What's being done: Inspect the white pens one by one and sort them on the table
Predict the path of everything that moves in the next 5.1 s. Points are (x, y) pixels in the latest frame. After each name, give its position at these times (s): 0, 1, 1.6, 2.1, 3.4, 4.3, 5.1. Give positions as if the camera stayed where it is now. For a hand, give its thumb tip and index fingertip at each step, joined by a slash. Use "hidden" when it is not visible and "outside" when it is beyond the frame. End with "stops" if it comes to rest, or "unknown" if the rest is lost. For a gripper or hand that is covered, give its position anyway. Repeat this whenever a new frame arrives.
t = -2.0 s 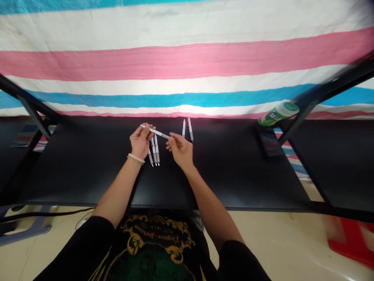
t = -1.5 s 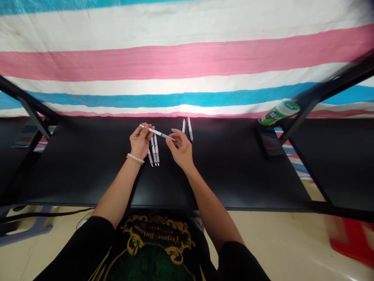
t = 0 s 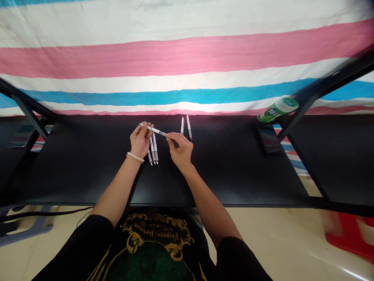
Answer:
white pen with grey grip: (157, 131) (157, 131) (155, 131) (155, 132) (141, 142) (173, 134) (177, 132)
left hand: (146, 123)/(146, 123) (146, 123)/(146, 122) (146, 123)/(146, 122) (147, 123)/(147, 123) (127, 124)/(132, 129) (125, 120)/(142, 117) (131, 120)/(140, 127)
right hand: (169, 137)/(165, 136) (167, 138)/(170, 130) (167, 138)/(167, 136) (166, 138)/(165, 141) (163, 140)/(163, 141) (169, 140)/(169, 139) (157, 154)/(157, 154)

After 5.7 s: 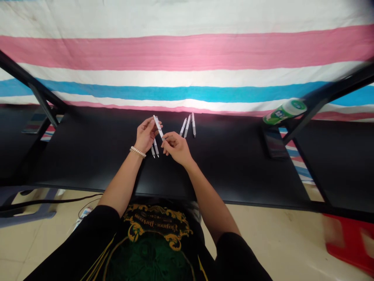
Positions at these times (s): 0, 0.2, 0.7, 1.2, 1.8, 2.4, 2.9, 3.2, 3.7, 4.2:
right hand: (162, 141)/(163, 138) (168, 136)/(165, 133) (169, 134)/(166, 133) (169, 134)/(169, 130) (173, 131)/(170, 130) (173, 132)/(169, 130) (173, 133)/(168, 131) (171, 133)/(171, 127) (170, 134)/(171, 132) (170, 134)/(170, 136)

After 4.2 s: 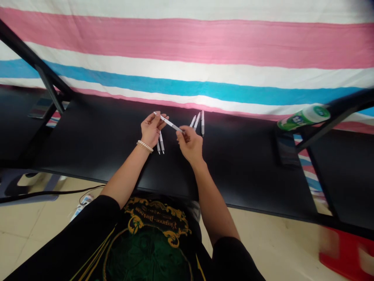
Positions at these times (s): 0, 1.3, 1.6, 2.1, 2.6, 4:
white pen with grey grip: (169, 123) (153, 130) (159, 128) (192, 127) stops
white pen with grey grip: (161, 141) (161, 141) (161, 141) (161, 141) (161, 135) (167, 121)
left hand: (160, 112)/(161, 113) (145, 110)/(153, 114) (149, 108)/(163, 113) (149, 109)/(159, 108) (145, 110)/(151, 114) (160, 111)/(158, 109)
right hand: (179, 131)/(178, 133) (174, 134)/(173, 136) (163, 145)/(161, 141) (185, 133)/(185, 133) (162, 148)/(161, 148) (177, 131)/(175, 128)

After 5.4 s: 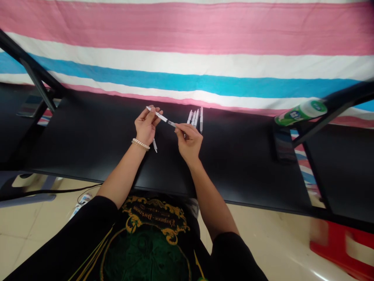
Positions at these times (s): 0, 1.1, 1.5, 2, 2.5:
white pen with grey grip: (162, 118) (164, 118) (164, 119) (165, 119) (158, 124)
right hand: (178, 127)/(174, 124) (175, 128)/(174, 128) (175, 127)/(174, 131) (176, 127)/(173, 135) (169, 130)/(167, 138)

